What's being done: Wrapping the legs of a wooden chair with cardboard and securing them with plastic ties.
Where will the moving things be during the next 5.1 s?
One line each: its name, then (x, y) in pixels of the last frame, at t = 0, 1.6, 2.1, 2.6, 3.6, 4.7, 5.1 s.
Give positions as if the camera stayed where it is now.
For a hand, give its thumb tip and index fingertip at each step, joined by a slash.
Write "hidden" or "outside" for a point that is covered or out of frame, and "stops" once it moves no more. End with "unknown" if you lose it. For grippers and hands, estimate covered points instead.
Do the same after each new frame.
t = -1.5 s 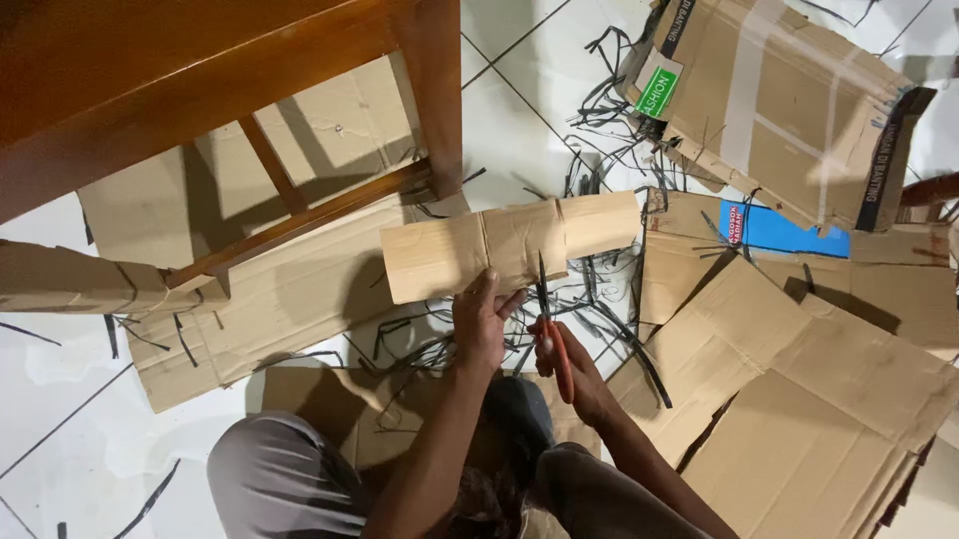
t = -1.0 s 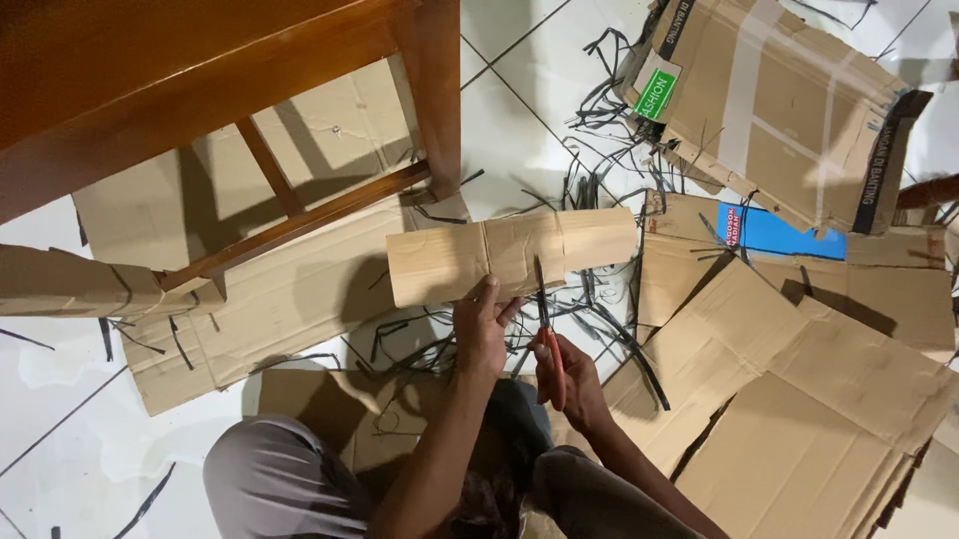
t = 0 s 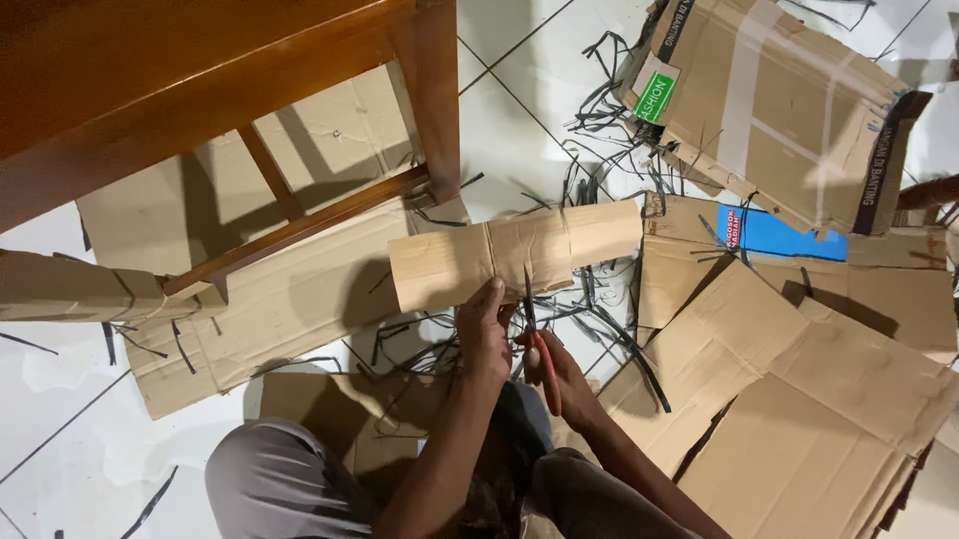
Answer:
notched cardboard strip: (514, 253) (525, 264) (349, 281) (300, 240) (299, 227) (300, 220) (311, 222)
left hand: (500, 278)/(509, 285) (504, 301)/(509, 296) (448, 386)/(457, 364) (305, 287)/(257, 241) (285, 252)/(224, 208) (298, 246)/(268, 235) (299, 255)/(278, 236)
right hand: (532, 348)/(514, 343) (546, 301)/(542, 297) (435, 294)/(427, 297) (308, 233)/(296, 225) (343, 193)/(349, 198) (342, 229)/(315, 203) (347, 218)/(353, 209)

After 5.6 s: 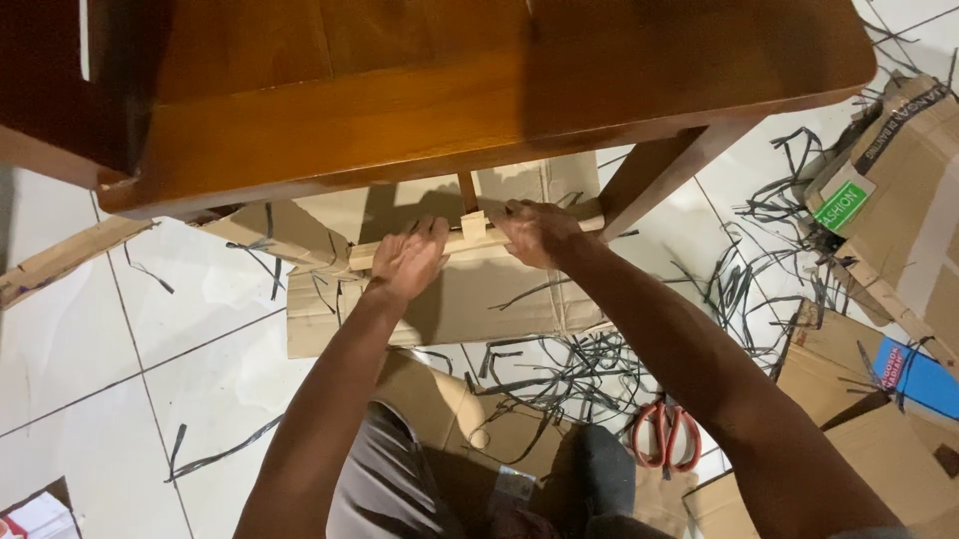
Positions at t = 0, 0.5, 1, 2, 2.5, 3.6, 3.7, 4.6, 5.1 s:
black plastic tie: (532, 289) (532, 289) (532, 289) (532, 289) (532, 289) (532, 289) (532, 289) (556, 276) (552, 262)
left hand: (449, 259)/(437, 237) (448, 260)/(442, 243) (445, 256)/(436, 243) (416, 264)/(402, 248) (409, 257)/(405, 248) (517, 265)/(531, 234) (501, 272)/(523, 246) (530, 232)/(521, 225) (557, 225)/(535, 215)
right hand: (509, 252)/(506, 230) (523, 251)/(520, 223) (538, 242)/(545, 226) (538, 239)/(536, 226) (526, 243)/(539, 230) (524, 237)/(535, 232) (522, 241)/(537, 233) (569, 283)/(571, 280) (564, 280)/(565, 282)

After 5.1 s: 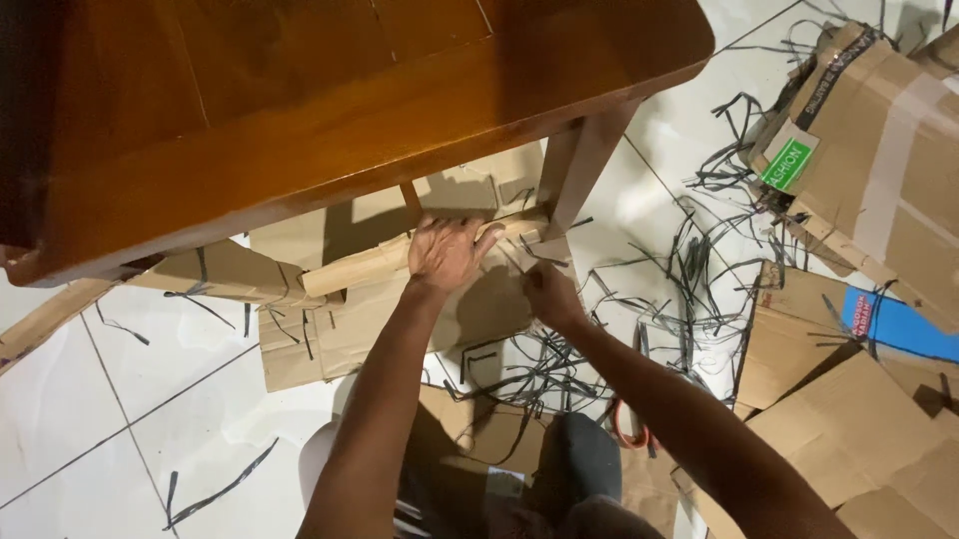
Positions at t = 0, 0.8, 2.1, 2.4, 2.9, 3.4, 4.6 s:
black plastic tie: (517, 264) (510, 220) (521, 229) (516, 227) (524, 224) stops
left hand: (500, 230)/(482, 223) (501, 229)/(492, 215) (518, 229)/(522, 222) (516, 237)/(528, 226) (517, 229)/(522, 225) (516, 226)/(518, 218) (516, 219)/(519, 215)
right hand: (524, 281)/(527, 283) (516, 216)/(524, 237) (527, 267)/(520, 253) (521, 257)/(506, 243) (526, 229)/(545, 230) (528, 232)/(528, 225) (515, 234)/(516, 230)

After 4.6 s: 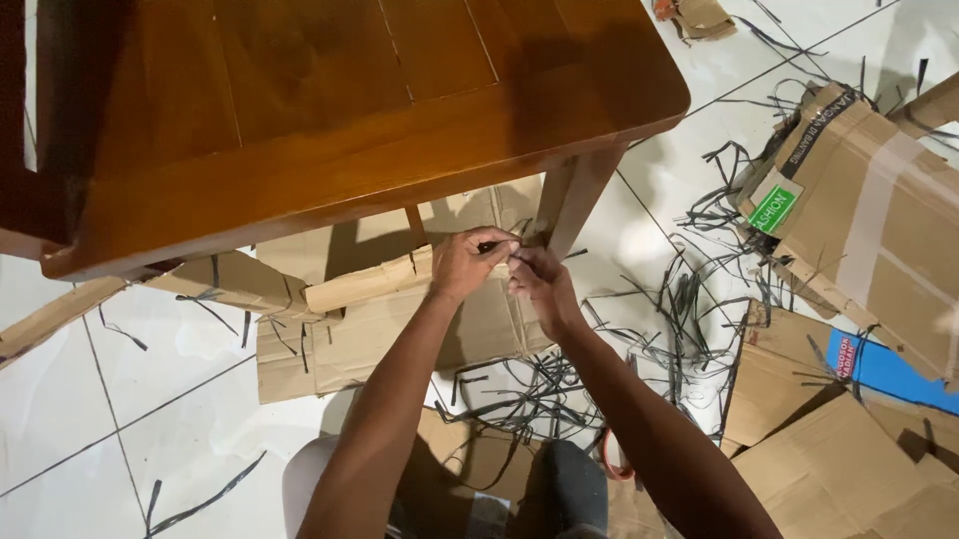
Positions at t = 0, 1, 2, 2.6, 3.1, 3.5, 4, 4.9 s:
left hand: (513, 245)/(515, 241) (501, 227)/(501, 229) (503, 231)/(496, 244) (500, 228)/(498, 233) (502, 232)/(500, 225) (521, 243)/(513, 227) (517, 245)/(515, 238) (516, 242)/(519, 236)
right hand: (512, 259)/(512, 255) (536, 280)/(533, 265) (529, 283)/(525, 286) (531, 283)/(526, 287) (531, 288)/(523, 288) (525, 289)/(518, 286) (528, 286)/(521, 286) (525, 265)/(520, 259)

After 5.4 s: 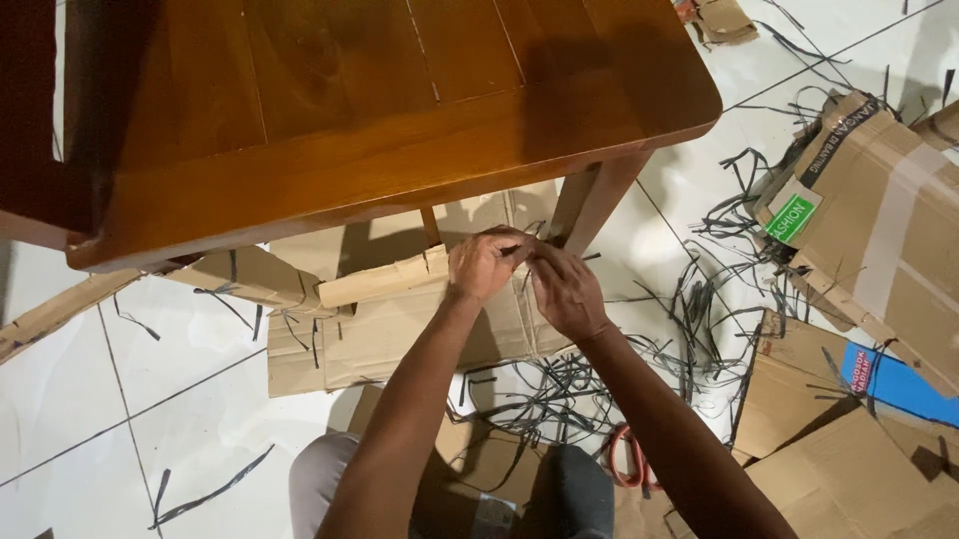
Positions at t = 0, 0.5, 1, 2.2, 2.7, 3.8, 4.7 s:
right hand: (530, 264)/(528, 262) (543, 254)/(544, 257) (540, 256)/(538, 255) (539, 256)/(538, 253) (543, 258)/(541, 260) (540, 281)/(545, 263) (534, 284)/(540, 286)

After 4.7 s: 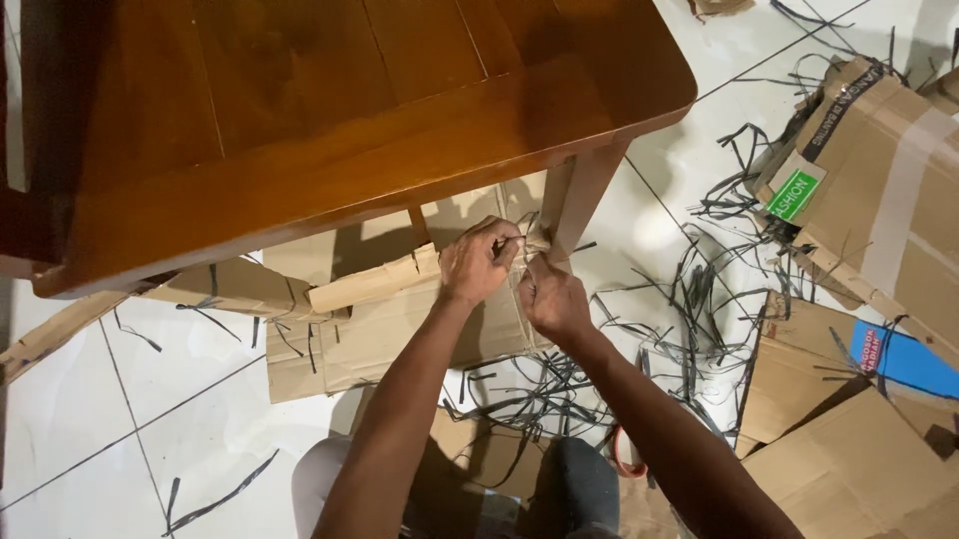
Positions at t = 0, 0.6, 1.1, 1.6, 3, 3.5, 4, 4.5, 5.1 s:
black plastic tie: hidden hidden hidden (570, 378) (564, 429) (570, 454) (544, 449) (515, 442) (471, 416)
left hand: (517, 242)/(516, 237) (507, 238)/(509, 231) (378, 533)/outside outside (523, 424)/(526, 416) (560, 448)/(575, 441) (484, 407)/(498, 400) (478, 405)/(482, 409) (470, 418)/(482, 428)
right hand: (524, 279)/(531, 281) (550, 355)/(557, 360) (566, 378)/(570, 378) (582, 375)/(583, 375) (608, 417)/(619, 409) (574, 476)/(581, 467) (582, 496)/(593, 485) (555, 461)/(562, 451) (523, 431)/(498, 402)

